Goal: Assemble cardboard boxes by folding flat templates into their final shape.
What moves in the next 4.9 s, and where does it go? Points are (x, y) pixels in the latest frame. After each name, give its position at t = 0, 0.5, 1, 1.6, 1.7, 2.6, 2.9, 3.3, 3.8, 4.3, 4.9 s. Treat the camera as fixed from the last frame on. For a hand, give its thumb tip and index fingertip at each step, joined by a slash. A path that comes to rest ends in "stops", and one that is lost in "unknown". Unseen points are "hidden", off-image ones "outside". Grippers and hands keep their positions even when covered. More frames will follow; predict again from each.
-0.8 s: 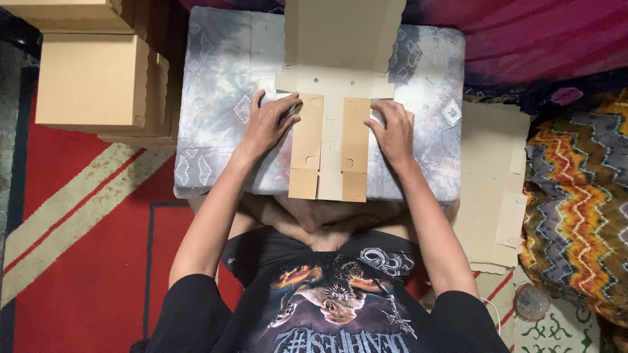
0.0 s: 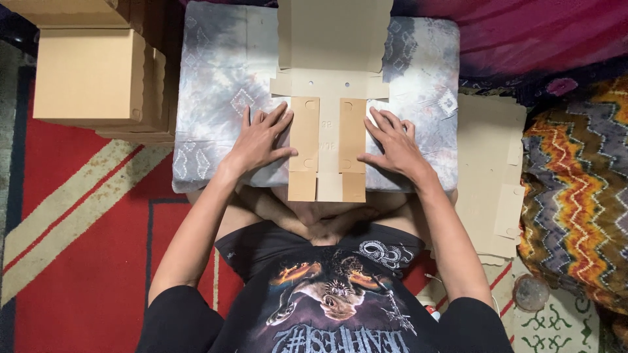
left hand: (297, 155)/(289, 112) (297, 169)/(289, 113) (297, 118)/(288, 109) (293, 90)/(287, 90) (294, 93)/(287, 92) (299, 157)/(282, 97) (300, 166)/(290, 118) (298, 176)/(291, 125) (301, 137)/(293, 106) (299, 104)/(278, 80) (301, 108)/(271, 47)
right hand: (359, 160)/(366, 119) (360, 162)/(366, 121) (361, 121)/(368, 117) (364, 99)/(375, 97) (364, 100)/(375, 98) (360, 160)/(367, 112) (361, 166)/(368, 124) (362, 180)/(364, 140) (360, 133)/(370, 115) (361, 109)/(385, 88) (355, 107)/(385, 49)

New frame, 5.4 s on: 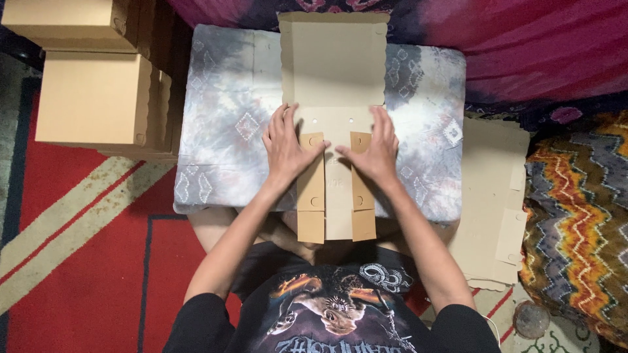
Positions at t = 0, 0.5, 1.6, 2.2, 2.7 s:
left hand: (327, 144)/(293, 105) (325, 185)/(308, 148) (301, 146)/(280, 119) (292, 123)/(279, 96) (295, 180)/(289, 158)
right hand: (339, 148)/(376, 108) (350, 173)/(356, 142) (370, 135)/(397, 112) (372, 134)/(376, 124) (371, 173)/(398, 142)

